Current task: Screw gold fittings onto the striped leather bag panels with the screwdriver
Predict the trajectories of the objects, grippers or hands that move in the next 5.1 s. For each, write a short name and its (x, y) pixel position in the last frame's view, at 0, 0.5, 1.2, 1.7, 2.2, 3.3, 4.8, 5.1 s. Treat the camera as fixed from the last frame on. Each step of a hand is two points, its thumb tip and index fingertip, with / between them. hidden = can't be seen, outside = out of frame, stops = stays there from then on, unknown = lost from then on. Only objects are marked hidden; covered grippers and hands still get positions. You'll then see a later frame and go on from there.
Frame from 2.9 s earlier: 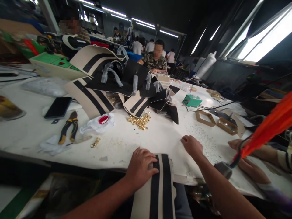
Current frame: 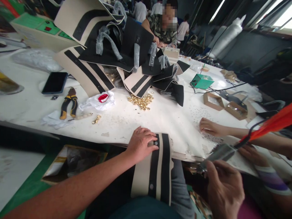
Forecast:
striped leather bag panel: (152, 167) (152, 169) (152, 167) (151, 168) (151, 168) (153, 172) (146, 184) (151, 176)
grey electric screwdriver: (218, 156) (218, 152) (179, 124) (177, 126) (176, 128) (206, 141) (205, 150) (205, 150)
left hand: (158, 148)/(158, 141) (159, 149)/(158, 142) (159, 149)/(158, 141) (159, 149)/(158, 142) (158, 146)/(158, 143) (159, 149)/(158, 142) (137, 153)/(142, 143) (143, 153)/(151, 145)
right hand: (206, 159)/(212, 162) (199, 148)/(200, 150) (166, 129)/(169, 130) unknown

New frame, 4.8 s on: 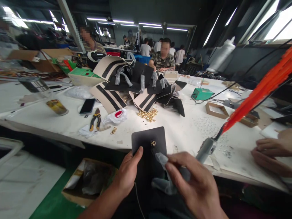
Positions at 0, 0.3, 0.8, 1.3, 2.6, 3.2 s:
striped leather bag panel: (150, 167) (154, 166) (154, 159) (152, 159) (153, 150) (153, 154)
left hand: (144, 147)/(147, 144) (147, 147)/(154, 145) (149, 140)/(154, 139) (150, 138)/(155, 140) (150, 142)/(150, 143) (151, 143)/(152, 146)
right hand: (165, 167)/(162, 158) (159, 148)/(158, 146) (159, 142)/(155, 140) (159, 139)/(156, 137) (160, 160)/(162, 159) (161, 163)/(156, 161)

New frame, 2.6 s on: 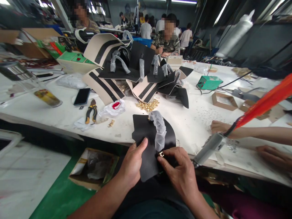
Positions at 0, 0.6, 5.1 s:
right hand: (161, 157)/(163, 155) (161, 160)/(156, 158) (112, 125)/(109, 124)

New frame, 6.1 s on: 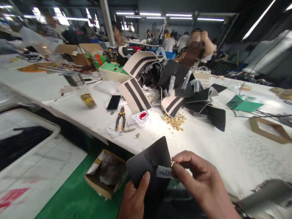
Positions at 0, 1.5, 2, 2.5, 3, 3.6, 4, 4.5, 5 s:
striped leather bag panel: (151, 173) outside outside outside (207, 204) (198, 200) (196, 205) (194, 186) (195, 181)
gold fitting: (173, 164) (225, 206) outside hidden hidden hidden hidden hidden hidden
right hand: (175, 162)/(175, 165) outside/(235, 209) outside outside (208, 180)/(204, 189) (198, 169)/(198, 174) (199, 169)/(195, 170) outside (239, 149)/(235, 148)

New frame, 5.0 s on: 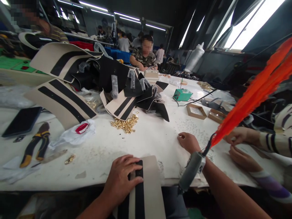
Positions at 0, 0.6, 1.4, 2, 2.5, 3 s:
striped leather bag panel: (144, 192) (143, 196) (141, 215) (138, 218) (138, 215) (140, 217)
left hand: (139, 178)/(142, 169) (139, 179)/(142, 170) (145, 181)/(144, 172) stops
right hand: (179, 137)/(178, 136) (181, 139)/(180, 142) unknown

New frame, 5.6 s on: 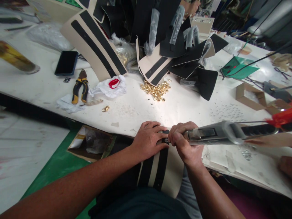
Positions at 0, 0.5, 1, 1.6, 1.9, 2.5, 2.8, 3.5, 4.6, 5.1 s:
striped leather bag panel: (160, 165) (159, 165) (159, 171) (162, 173) (160, 172) (119, 165) (127, 161) (120, 163) (163, 189) outside
grey electric screwdriver: (211, 134) (209, 134) (219, 148) (227, 159) (232, 162) stops
gold fitting: hidden hidden hidden hidden hidden (93, 112) (93, 112) (107, 104) (182, 195) (176, 214)
left hand: (169, 144)/(169, 137) (169, 146)/(169, 138) (168, 147)/(169, 138) (168, 147)/(168, 138) (167, 149)/(168, 139) (33, 158)/(108, 135) (106, 151)/(108, 147) (102, 150)/(108, 142) (169, 208)/(162, 187) unknown

